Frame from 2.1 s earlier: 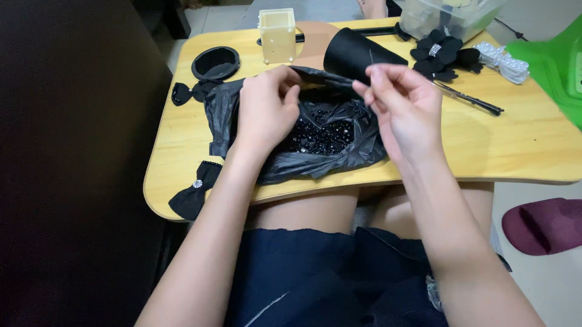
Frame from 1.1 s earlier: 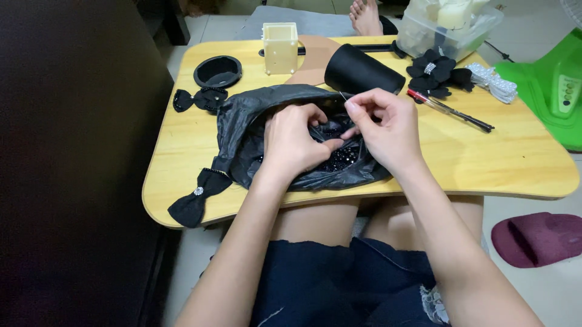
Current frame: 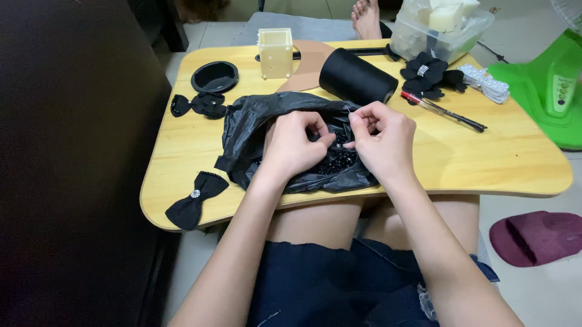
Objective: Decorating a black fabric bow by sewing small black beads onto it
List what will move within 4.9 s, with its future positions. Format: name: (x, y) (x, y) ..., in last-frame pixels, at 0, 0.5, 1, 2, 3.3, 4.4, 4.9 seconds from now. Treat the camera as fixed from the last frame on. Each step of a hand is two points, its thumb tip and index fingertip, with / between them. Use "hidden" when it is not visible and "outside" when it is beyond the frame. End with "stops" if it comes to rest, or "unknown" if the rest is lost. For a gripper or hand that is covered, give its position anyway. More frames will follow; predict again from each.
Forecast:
sewing needle with thread: (350, 112) (349, 111) (347, 113) (348, 112) (356, 110) (365, 105) (374, 109)
left hand: (328, 143)/(325, 143) (307, 132)/(309, 131) (296, 129)/(302, 127) (327, 132)/(325, 132) (324, 129)/(325, 125) (338, 119)/(339, 125) (340, 128)/(348, 131)
right hand: (357, 116)/(352, 120) (355, 116)/(351, 118) (354, 116)/(350, 119) (355, 116)/(350, 120) (362, 115)/(356, 119) (371, 109)/(366, 112) (377, 111)/(372, 116)

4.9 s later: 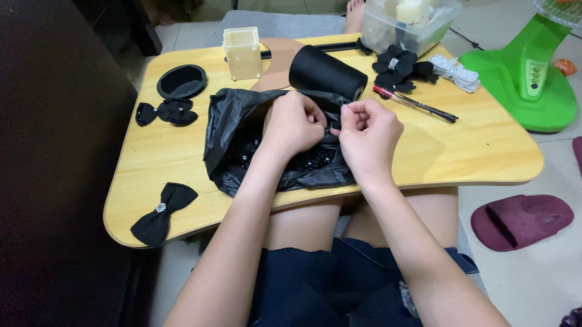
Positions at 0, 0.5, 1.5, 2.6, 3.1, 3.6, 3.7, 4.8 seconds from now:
black plastic bag of beads: (284, 142) (284, 144) (278, 143) (287, 143) (263, 145) (255, 144) (261, 140) (280, 150)
sewing needle with thread: (345, 104) (348, 107) (347, 95) (332, 95) (266, 81) (244, 79) (285, 79) (297, 125)
left hand: (313, 126)/(321, 128) (326, 139)/(329, 133) (334, 131)/(334, 128) (284, 110)/(286, 106) (225, 145)/(192, 133) (208, 144)/(195, 136) (212, 138)/(196, 127) (250, 127)/(270, 118)
right hand: (348, 106)/(344, 111) (351, 112)/(348, 119) (352, 102)/(348, 106) (337, 102)/(337, 108) (267, 82)/(273, 88) (245, 84)/(253, 88) (289, 87)/(294, 91) (302, 128)/(301, 130)

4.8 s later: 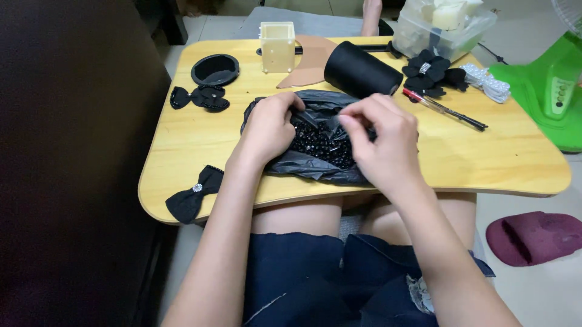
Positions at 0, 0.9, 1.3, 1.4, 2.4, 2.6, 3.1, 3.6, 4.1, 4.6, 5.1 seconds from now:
sewing needle with thread: (337, 114) (350, 99) (361, 96) (368, 96) (366, 97) (366, 98) (366, 99) (366, 94) (332, 95) (313, 113) (314, 114)
left hand: (284, 114)/(304, 107) (298, 111)/(304, 109) (331, 124)/(332, 112) (338, 135)/(333, 123) (330, 137)/(327, 142) (328, 141)/(330, 140) (333, 144)/(330, 128) (321, 117)/(322, 111) (308, 104)/(292, 96) stops
right hand: (341, 117)/(341, 119) (354, 110)/(350, 108) (363, 106)/(360, 103) (370, 105)/(367, 102) (367, 106)/(366, 104) (367, 107)/(366, 104) (368, 109)/(366, 105) (368, 105)/(367, 102) (335, 99)/(332, 99) (322, 118)/(317, 115) (322, 120)/(316, 116)

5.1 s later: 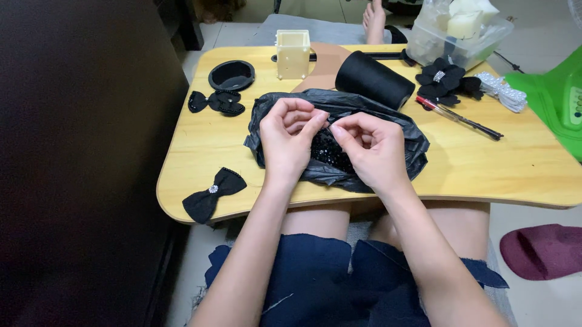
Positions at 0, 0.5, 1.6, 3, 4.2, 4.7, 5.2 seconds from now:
sewing needle with thread: (329, 124) (329, 123) (336, 119) (371, 116) stops
left hand: (323, 116)/(309, 107) (324, 115)/(313, 106) (331, 122)/(312, 98) (329, 142)/(325, 141) (318, 141)/(317, 138) (321, 138)/(323, 142) (321, 112)/(321, 117)
right hand: (337, 130)/(331, 126) (339, 129)/(333, 126) (338, 124)/(335, 122) (378, 125)/(378, 119) (380, 124)/(381, 119) (379, 124)/(379, 119) (376, 122)/(376, 116)

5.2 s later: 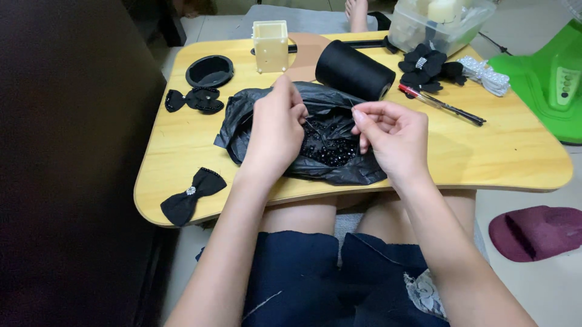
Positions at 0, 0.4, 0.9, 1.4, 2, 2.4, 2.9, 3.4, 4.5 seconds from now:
sewing needle with thread: (352, 105) (312, 119) (303, 120) (303, 123) (305, 123) (317, 120) (301, 108) (272, 115) (353, 93)
left hand: (300, 106)/(300, 111) (298, 119)/(288, 111) (299, 118)/(298, 107) (295, 116)/(297, 105) (299, 118)/(298, 107) (313, 119)/(308, 107) (303, 118)/(298, 107) (269, 120)/(277, 108) (171, 139)/(182, 146)
right hand: (357, 113)/(357, 107) (319, 125)/(317, 117) (310, 127)/(309, 121) (311, 130)/(309, 123) (313, 132)/(310, 123) (320, 126)/(321, 120) (306, 120)/(316, 112) (272, 118)/(286, 109) (354, 99)/(348, 101)

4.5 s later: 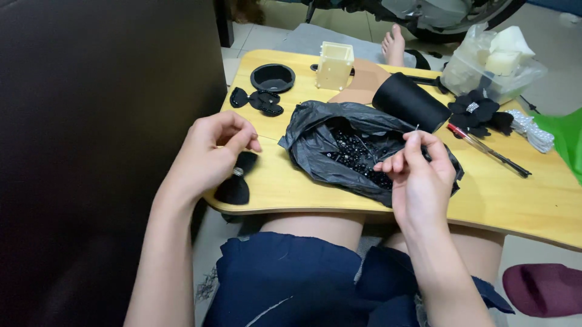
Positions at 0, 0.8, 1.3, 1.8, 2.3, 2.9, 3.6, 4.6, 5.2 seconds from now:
black fabric bow with rhinestone center: (237, 173) (237, 173) (269, 189) (317, 201) (334, 203) (350, 186) (355, 194) (350, 194) (348, 193)
sewing needle with thread: (417, 129) (421, 93) (474, 111) (424, 131) (366, 154) (371, 141) (368, 148) (377, 159) (367, 164)
left hand: (250, 134)/(257, 142) (237, 130)/(248, 140) (302, 151)/(307, 156) (350, 155)/(352, 169) (357, 174)/(360, 175) (338, 174)/(348, 158) (352, 146)/(374, 138) (331, 180)/(352, 173) (336, 176)/(353, 170)
right hand: (418, 134)/(411, 135) (425, 94)/(416, 94) (475, 119)/(479, 110) (357, 147)/(351, 155) (369, 158)/(370, 175) (372, 145)/(368, 155) (374, 152)/(366, 155) (380, 159)/(373, 164) (374, 168)/(370, 165)

